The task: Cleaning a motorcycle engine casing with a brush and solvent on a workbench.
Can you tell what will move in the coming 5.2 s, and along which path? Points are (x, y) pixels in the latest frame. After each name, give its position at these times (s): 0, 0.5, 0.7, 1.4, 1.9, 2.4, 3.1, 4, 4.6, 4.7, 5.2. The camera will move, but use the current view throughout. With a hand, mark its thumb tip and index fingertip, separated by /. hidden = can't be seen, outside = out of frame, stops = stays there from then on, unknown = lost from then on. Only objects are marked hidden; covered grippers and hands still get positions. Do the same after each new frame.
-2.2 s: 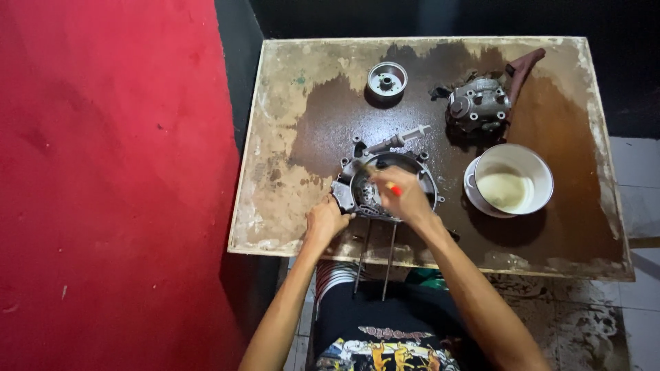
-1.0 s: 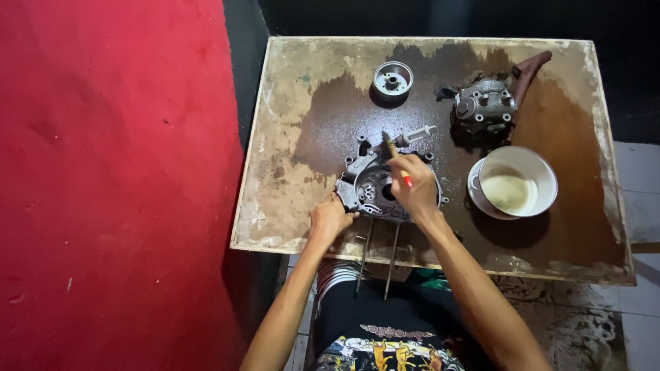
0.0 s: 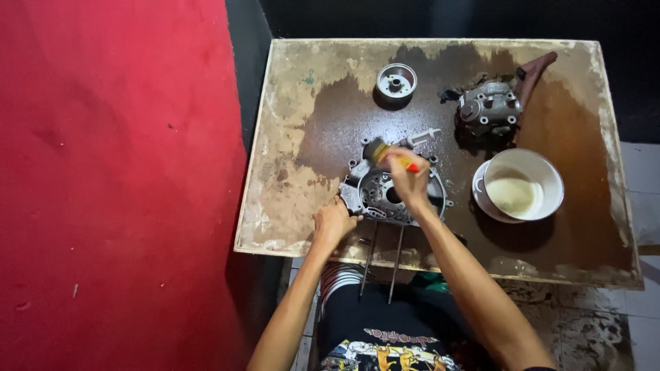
yellow paintbrush with red tip: (390, 157) (374, 159) (379, 157) (390, 146) (374, 174) (394, 154) (401, 174) (432, 181) (406, 174) (404, 181) (411, 182)
left hand: (361, 218)/(338, 202) (359, 221)/(336, 197) (362, 220)/(336, 198) (360, 220)/(336, 202) (354, 220)/(338, 203) (360, 220)/(338, 200) (358, 214)/(338, 197) (358, 213)/(339, 190) stops
right hand: (393, 158)/(386, 154) (373, 155)/(369, 158) (377, 163)/(374, 160) (390, 138)/(381, 141) (375, 176)/(364, 178) (393, 161)/(386, 158) (398, 176)/(393, 173) (427, 178)/(436, 165) (405, 170)/(406, 176) (404, 176)/(404, 181) (417, 196)/(405, 184)

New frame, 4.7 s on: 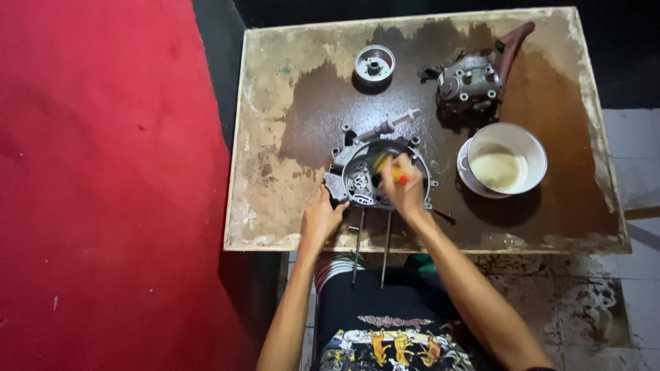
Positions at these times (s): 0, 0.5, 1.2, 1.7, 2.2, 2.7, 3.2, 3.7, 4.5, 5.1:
yellow paintbrush with red tip: (390, 168) (397, 169) (419, 166) (415, 185) (407, 207) (435, 176) (407, 173) (380, 173) (379, 187) (373, 175)
right hand: (390, 162)/(390, 168) (404, 182)/(391, 171) (416, 161)/(426, 176) (412, 178)/(412, 193) (398, 204)/(401, 201) (431, 170)/(430, 169) (398, 171)/(402, 180) (378, 167)/(376, 177) (376, 181)/(373, 192) (369, 177)/(367, 181)

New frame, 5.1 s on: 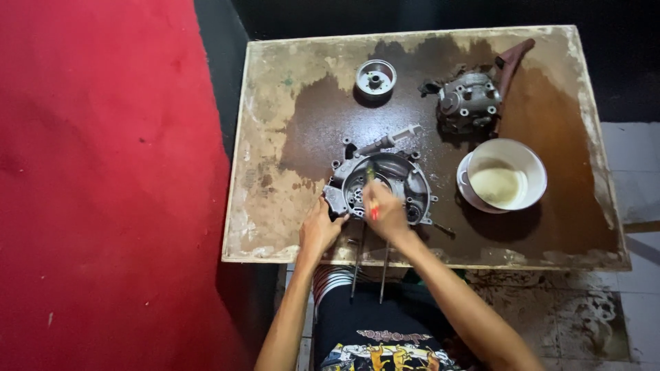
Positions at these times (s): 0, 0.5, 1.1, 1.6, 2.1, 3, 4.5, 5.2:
yellow paintbrush with red tip: (371, 188) (365, 196) (369, 204) (375, 190) (385, 186) (379, 190) (374, 195) (370, 203)
right hand: (368, 189)/(366, 193) (362, 192)/(364, 199) (365, 201)/(369, 206) (374, 183)/(376, 191) (385, 179)/(383, 186) (376, 183)/(377, 190) (370, 188)/(373, 194) (367, 197)/(368, 205)

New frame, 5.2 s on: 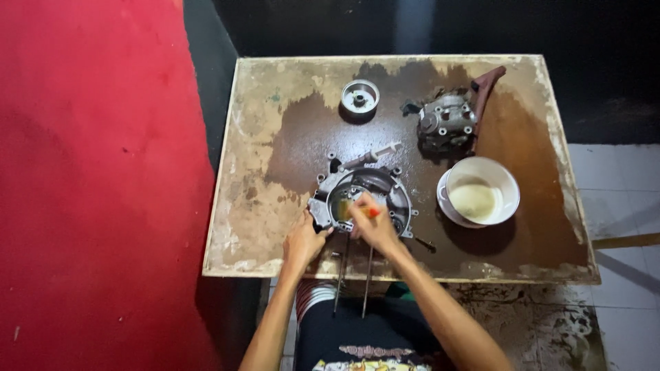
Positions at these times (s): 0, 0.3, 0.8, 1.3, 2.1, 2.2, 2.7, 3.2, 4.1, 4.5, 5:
yellow paintbrush with red tip: (355, 210) (347, 207) (356, 197) (381, 185) (356, 204) (352, 205) (374, 176) (353, 190) (329, 218) (339, 211) (339, 193)
left hand: (331, 229)/(305, 206) (332, 220)/(315, 205) (332, 222)/(315, 209) (331, 221)/(314, 204) (332, 222)/(310, 204) (332, 223)/(308, 204) (323, 227)/(305, 206) (307, 246)/(295, 232) (316, 246)/(292, 228) stops
right hand: (352, 205)/(353, 212) (342, 207)/(347, 207) (354, 192)/(353, 198) (383, 177)/(380, 182) (351, 207)/(352, 206) (347, 210)/(351, 213) (370, 170)/(372, 177) (352, 187)/(357, 205) (328, 221)/(332, 217) (343, 206)/(345, 207) (344, 189)/(343, 189)

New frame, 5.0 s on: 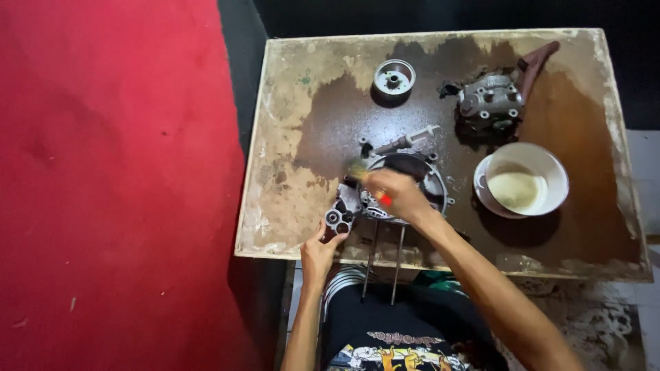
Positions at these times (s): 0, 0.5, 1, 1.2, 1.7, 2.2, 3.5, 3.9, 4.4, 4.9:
yellow paintbrush with red tip: (368, 182) (412, 198) (539, 178) (531, 183) (461, 177) (413, 185) (390, 160) (374, 164) (378, 185) (438, 159)
left hand: (344, 235)/(322, 218) (342, 236)/(320, 220) (340, 235)/(319, 220) (341, 235)/(320, 220) (357, 222)/(330, 200) (357, 217)/(336, 196) stops
right hand: (374, 179)/(373, 179) (410, 203)/(409, 196) (533, 178)/(539, 181) (526, 180)/(531, 182) (475, 172)/(474, 171) (409, 188)/(407, 182) (385, 174)/(383, 169) (375, 174)/(372, 165) (381, 190)/(379, 183) (434, 165)/(437, 157)

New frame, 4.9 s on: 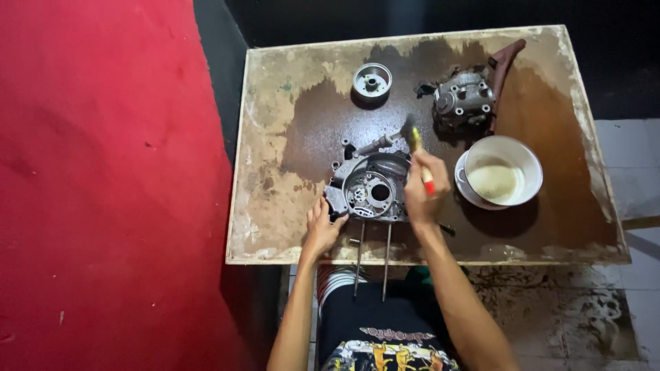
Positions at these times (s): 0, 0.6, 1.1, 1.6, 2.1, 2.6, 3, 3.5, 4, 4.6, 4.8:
yellow paintbrush with red tip: (419, 154) (374, 176) (366, 181) (372, 190) (372, 201) (398, 175) (379, 186) (393, 176) (364, 201) (376, 191) (394, 176)
right hand: (415, 159)/(418, 152) (379, 189)/(372, 180) (372, 189)/(363, 185) (373, 193)/(364, 190) (379, 206)/(369, 202) (400, 180)/(392, 176) (381, 188)/(372, 187) (396, 181)/(386, 175) (367, 209)/(360, 205) (377, 196)/(369, 192) (393, 182)/(384, 177)

